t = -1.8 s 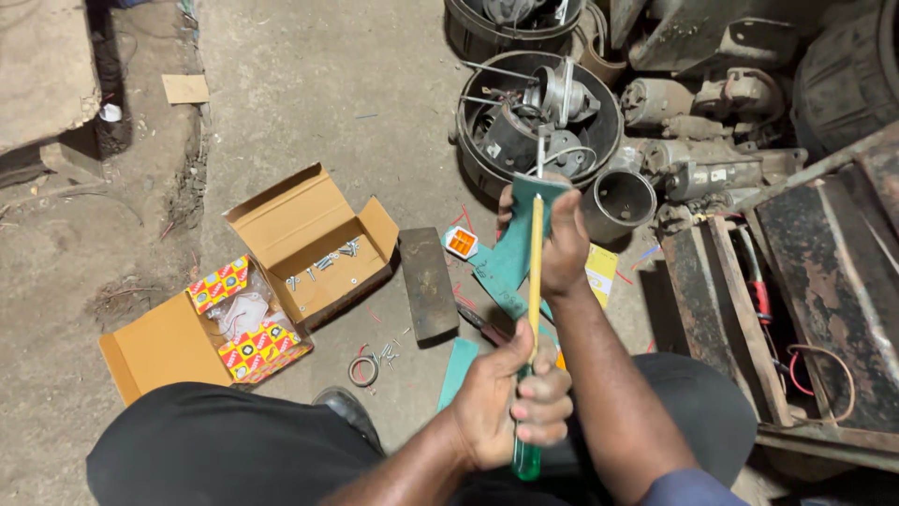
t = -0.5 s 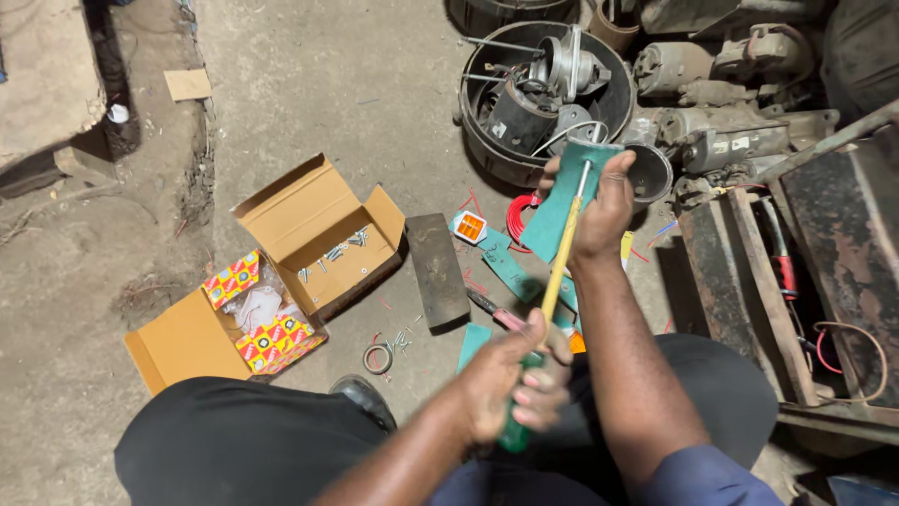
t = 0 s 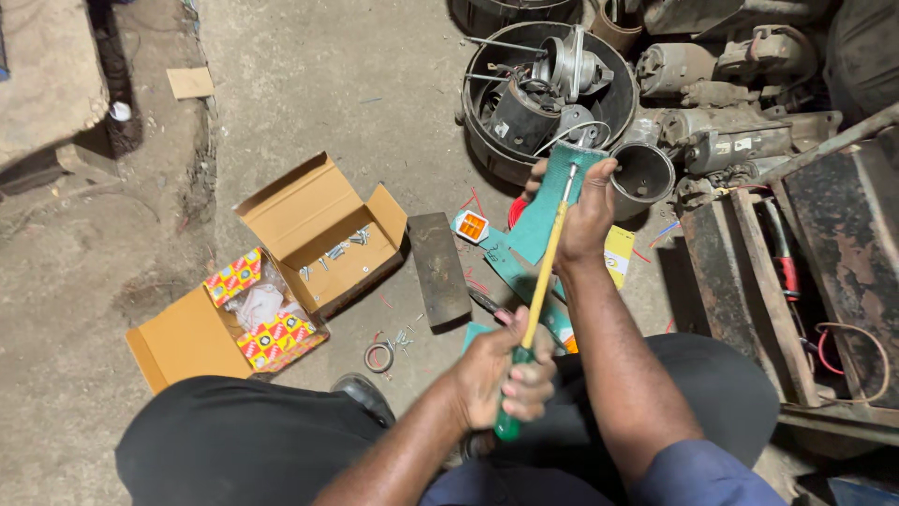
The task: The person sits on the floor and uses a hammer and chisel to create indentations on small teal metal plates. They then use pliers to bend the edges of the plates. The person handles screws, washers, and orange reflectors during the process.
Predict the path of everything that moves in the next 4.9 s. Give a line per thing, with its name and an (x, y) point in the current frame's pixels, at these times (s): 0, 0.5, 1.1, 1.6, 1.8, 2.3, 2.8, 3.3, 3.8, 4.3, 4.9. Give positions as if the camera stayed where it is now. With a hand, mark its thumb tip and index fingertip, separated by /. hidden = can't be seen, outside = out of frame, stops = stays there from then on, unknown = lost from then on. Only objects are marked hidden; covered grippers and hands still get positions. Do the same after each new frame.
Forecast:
teal rectangular plate: (551, 201) (541, 204) (530, 214) (541, 209) (562, 208) (552, 202) (555, 204) (584, 191) (517, 230) (447, 278) (399, 269)
green-handled yellow screwdriver: (537, 302) (485, 273) (517, 315) (507, 303) (477, 268) (486, 281) (502, 280) (516, 293) (424, 363) (420, 373) (420, 373)
left hand: (518, 309)/(523, 328) (471, 299)/(473, 313) (479, 295)/(476, 320) (460, 289)/(453, 304) (461, 288)/(433, 285) (474, 306)/(465, 303) (480, 307)/(462, 310) (484, 325)/(484, 339) (445, 372)/(444, 386) (467, 278)/(445, 248) (408, 263)/(405, 233)
right hand: (622, 158)/(559, 155) (606, 163)/(533, 164) (601, 167)/(534, 161) (612, 168)/(532, 175) (624, 166)/(547, 172) (606, 161)/(546, 159) (605, 160)/(549, 163) (662, 153)/(591, 153) (546, 179)/(504, 187) (475, 248)/(464, 246) (504, 310)/(526, 297)

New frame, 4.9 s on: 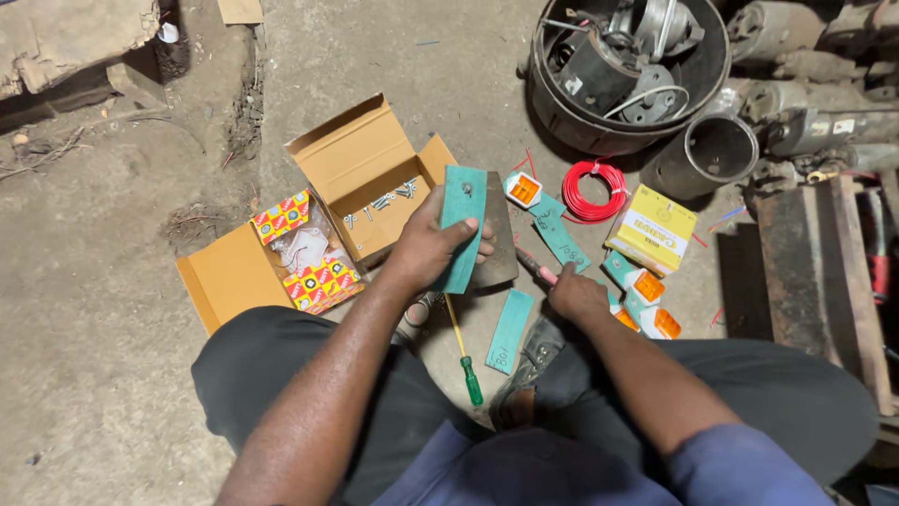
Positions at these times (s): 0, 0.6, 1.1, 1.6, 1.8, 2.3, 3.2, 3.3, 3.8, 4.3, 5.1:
teal rectangular plate: (461, 225) (453, 192) (462, 192) (468, 197) (472, 191) (459, 220) (439, 231) (437, 238) (470, 262) (487, 253) (495, 239)
pink-handled pliers: (544, 273) (516, 215) (515, 225) (522, 235) (489, 284) (526, 282) (537, 270) (550, 271) (550, 297) hidden hidden
left hand: (472, 219)/(469, 188) (461, 212)/(447, 164) (464, 220)/(454, 178) (460, 230)/(461, 188) (474, 216)/(473, 176) (477, 269)/(477, 212) (395, 165)/(468, 181) (408, 168)/(461, 188) (450, 226)/(450, 217) (463, 229)/(467, 245) (451, 217)/(428, 222)
right hand: (547, 280)/(571, 269) (606, 256)/(569, 217) (605, 256)/(573, 211) (591, 265)/(574, 246) (554, 339)/(516, 300) (578, 327)/(561, 313) (555, 304)/(545, 291) (558, 300)/(558, 294) (547, 298)/(560, 286) (511, 278)/(496, 273) (519, 261)/(510, 252)

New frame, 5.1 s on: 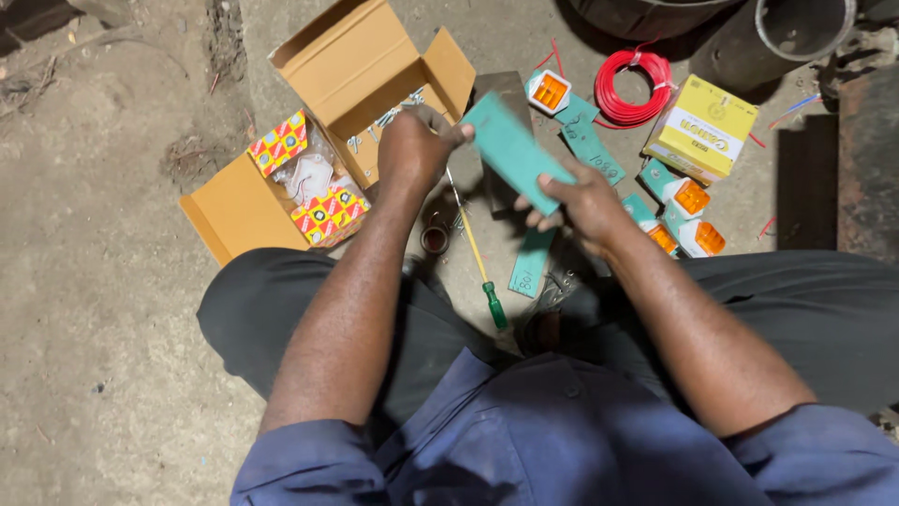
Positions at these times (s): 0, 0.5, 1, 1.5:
left hand: (465, 130)/(440, 138) (421, 187)/(416, 183) (484, 255)/(486, 259) (484, 244)/(480, 251)
right hand: (545, 177)/(534, 168) (519, 187)/(527, 159) (510, 201)/(532, 157) (514, 202)/(538, 156)

